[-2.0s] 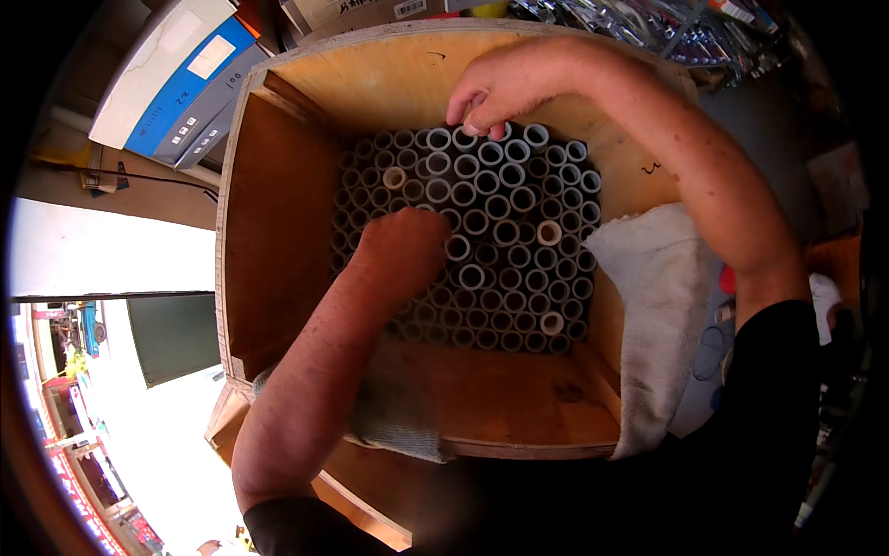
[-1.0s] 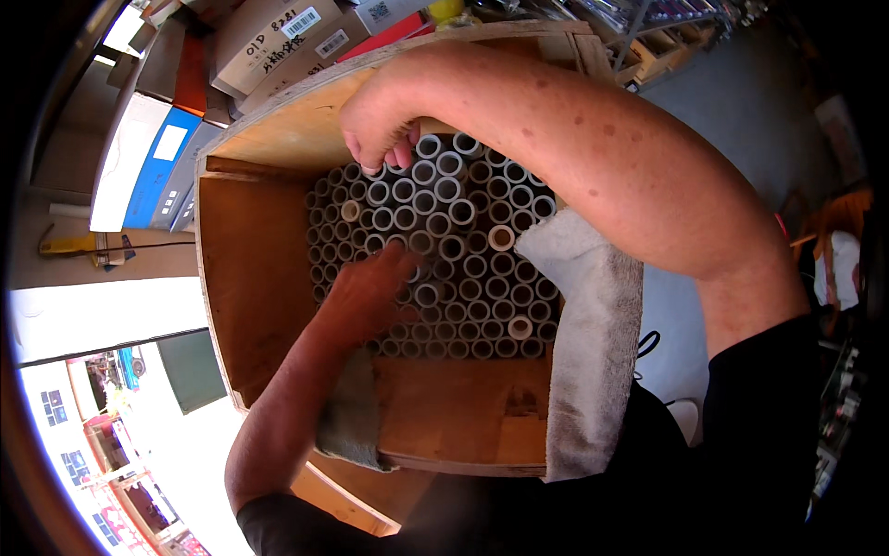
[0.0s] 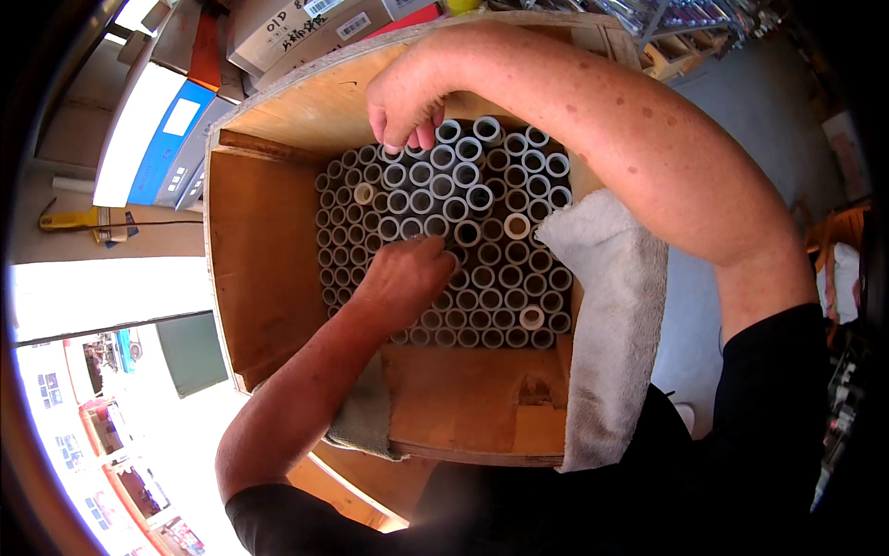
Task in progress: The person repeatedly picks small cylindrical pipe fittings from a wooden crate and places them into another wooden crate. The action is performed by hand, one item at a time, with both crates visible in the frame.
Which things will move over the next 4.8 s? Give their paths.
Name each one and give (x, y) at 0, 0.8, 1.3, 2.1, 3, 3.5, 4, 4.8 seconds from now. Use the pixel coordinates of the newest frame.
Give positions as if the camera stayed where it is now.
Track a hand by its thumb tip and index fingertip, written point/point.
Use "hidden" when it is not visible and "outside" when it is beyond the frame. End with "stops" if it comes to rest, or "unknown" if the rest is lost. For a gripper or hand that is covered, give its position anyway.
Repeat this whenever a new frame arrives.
left hand: (439, 279)/(439, 271) (391, 277)/(377, 265) (402, 271)/(381, 260) (392, 267)/(371, 247) (374, 264)/(368, 223) (341, 218)/(335, 188) (229, 429)/(221, 412) (375, 460)/(370, 454)
right hand: (395, 147)/(398, 142) (397, 145)/(400, 136) (402, 148)/(401, 137) (402, 152)/(403, 139) (406, 150)/(407, 139) (409, 140)/(404, 134) (426, 116)/(417, 113) (440, 95)/(426, 93)

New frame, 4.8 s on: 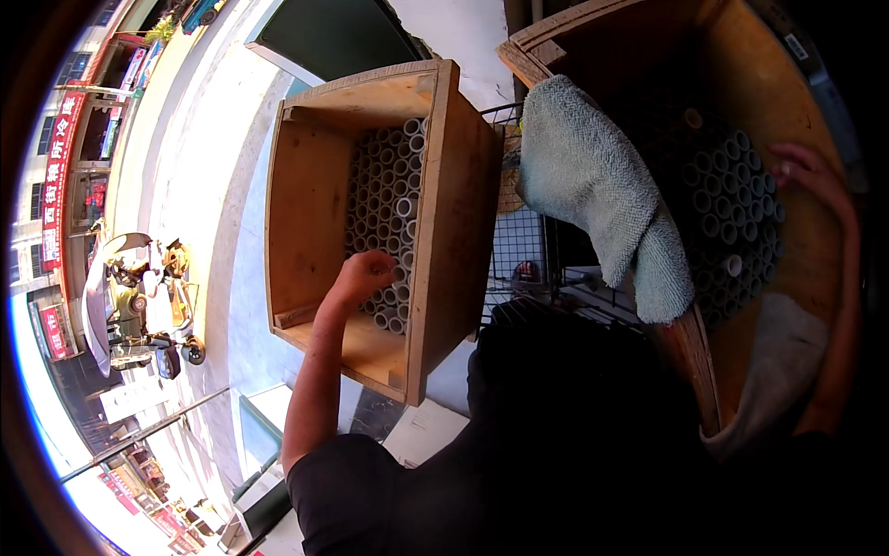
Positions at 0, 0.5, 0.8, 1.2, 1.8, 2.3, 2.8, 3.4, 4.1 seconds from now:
gray pipe coupling: hidden hidden hidden hidden (398, 261) (354, 184) (548, 63) (750, 136) (692, 124)
gray pipe coupling: hidden hidden hidden hidden hidden (361, 214) (529, 122) (630, 131) (673, 140)
left hand: (391, 275)/(389, 264) (401, 288)/(408, 264) (402, 291)/(408, 271) (404, 286)/(410, 267) (392, 275)/(402, 261) (344, 216)/(345, 196) (491, 106)/(517, 61) (733, 143)/(742, 138) (679, 126)/(685, 125)
right hand: (788, 167)/(774, 148) (787, 166)/(774, 149) (787, 167)/(775, 149) (786, 168)/(773, 148) (783, 166)/(771, 147) (783, 168)/(772, 150) (780, 168)/(770, 152) (768, 165)/(756, 151) (767, 164)/(756, 155)

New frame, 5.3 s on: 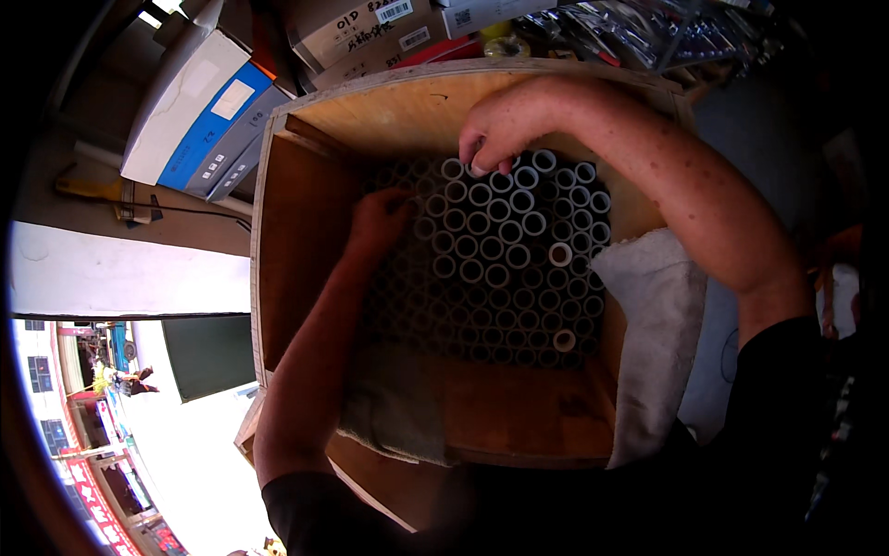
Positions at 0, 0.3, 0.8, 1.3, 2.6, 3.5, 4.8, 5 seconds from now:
gray pipe coupling: (420, 191) (422, 185) (435, 185) hidden hidden hidden (437, 207) (437, 207)
left hand: (409, 207)/(409, 195) (404, 187)/(404, 178) (422, 194)/(427, 177) (394, 161)/(398, 144) (412, 504)/(408, 496) (409, 498)/(413, 497) (407, 484)/(398, 475) (400, 484)/(398, 477)
right hand: (478, 172)/(475, 165) (479, 174)/(475, 166) (478, 176)/(474, 167) (477, 171)/(471, 165) (505, 119)/(494, 114) (500, 125)/(488, 121) (484, 164)/(476, 156) (482, 165)/(475, 155)

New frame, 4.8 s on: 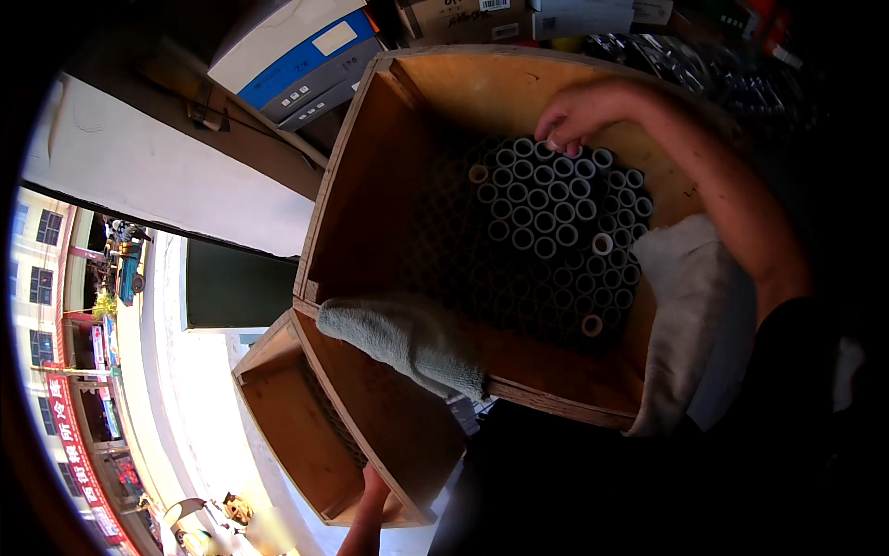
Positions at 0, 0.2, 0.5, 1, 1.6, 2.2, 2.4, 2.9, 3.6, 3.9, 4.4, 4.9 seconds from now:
gray pipe coupling: hidden hidden hidden hidden (215, 374) (500, 293) (562, 271) (561, 264) stops
gray pipe coupling: hidden hidden hidden hidden (221, 401) (358, 352) (412, 330) (532, 277) (527, 268) stops
gray pipe coupling: hidden hidden hidden hidden (248, 404) (561, 294) (556, 295) (545, 298) (545, 298) (545, 298) (543, 303) (493, 273)
left hand: (396, 457)/(388, 447) (388, 457)/(387, 450) (380, 451)/(386, 444) (371, 450)/(374, 446) (228, 399)/(219, 383) (547, 282)/(567, 279) (538, 291)/(555, 288) (546, 245)/(552, 247) (521, 270)/(504, 268) (531, 273)/(500, 284) (539, 310)/(514, 326) (478, 292)/(468, 297)
right hand: (553, 145)/(545, 140) (552, 146)/(544, 140) (549, 146)/(542, 142) (545, 148)/(538, 143) (538, 148)/(535, 142) (527, 147)/(525, 143) (530, 145)/(531, 144) (538, 146)/(536, 143) (546, 148)/(557, 153) (546, 148)/(555, 153) (544, 146)/(546, 148) (540, 144)/(538, 142)

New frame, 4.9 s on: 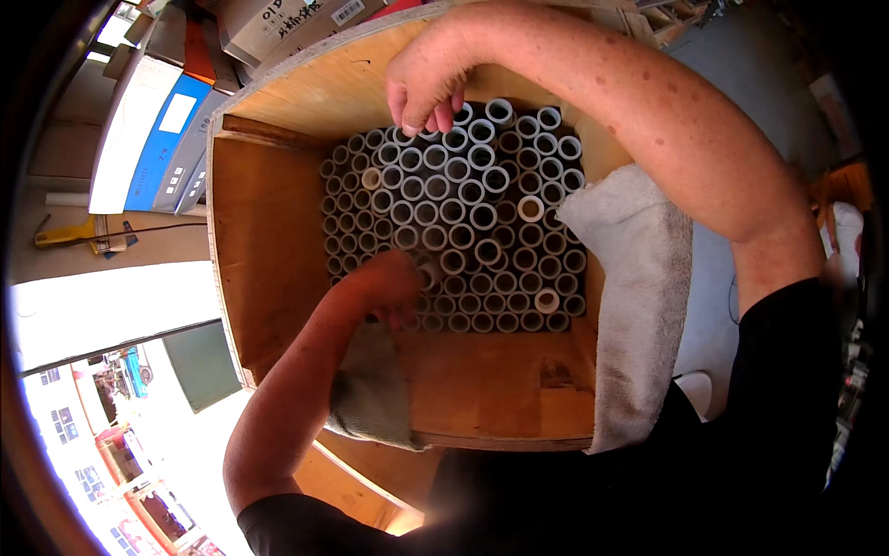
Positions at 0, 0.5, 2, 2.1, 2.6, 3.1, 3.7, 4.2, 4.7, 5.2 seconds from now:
left hand: (418, 301)/(410, 309) (411, 258)/(405, 282) (353, 219)/(348, 218) (353, 222)/(349, 220) (372, 222)/(366, 215) (397, 219)/(387, 205) (411, 237)/(404, 223) (413, 259)/(418, 236) (416, 262)/(419, 245) (425, 265)/(427, 244)
right hand: (411, 130)/(415, 124) (415, 134)/(416, 125) (414, 137)/(412, 133) (412, 139)/(412, 135) (406, 138)/(404, 135) (418, 125)/(412, 123) (407, 132)/(403, 130) (372, 147)/(389, 143) (363, 147)/(383, 141) (365, 147)/(384, 141)

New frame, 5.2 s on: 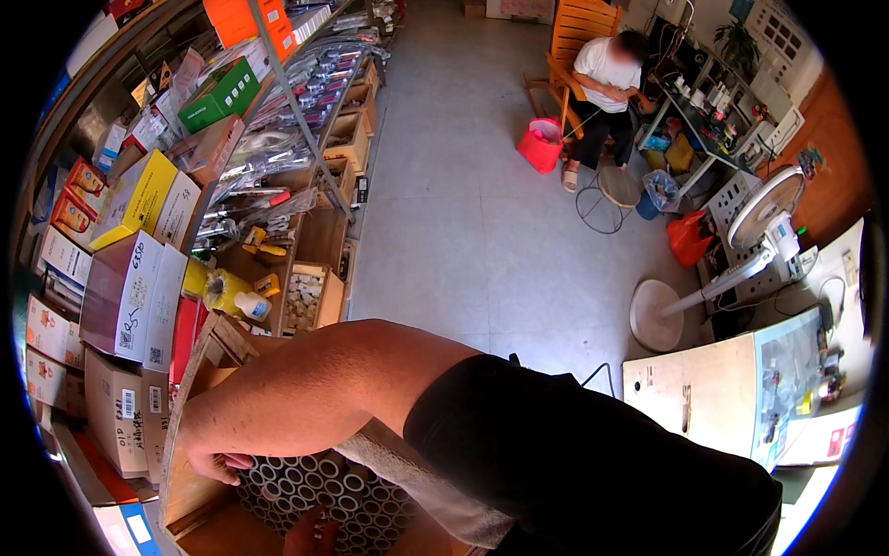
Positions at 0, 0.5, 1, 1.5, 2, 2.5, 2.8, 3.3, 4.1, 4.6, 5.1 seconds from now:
left hand: (332, 524)/(324, 509) (332, 527)/(327, 511) (317, 532)/(308, 509) (285, 555)/(277, 531) outside outside outside outside outside outside outside
right hand: (242, 485)/(248, 468) (240, 485)/(248, 469) (242, 484)/(247, 467) (242, 482)/(247, 465) (244, 484)/(246, 470) (237, 463)/(236, 456) (231, 450)/(231, 446) (222, 421)/(220, 417) (223, 425)/(221, 423) stops

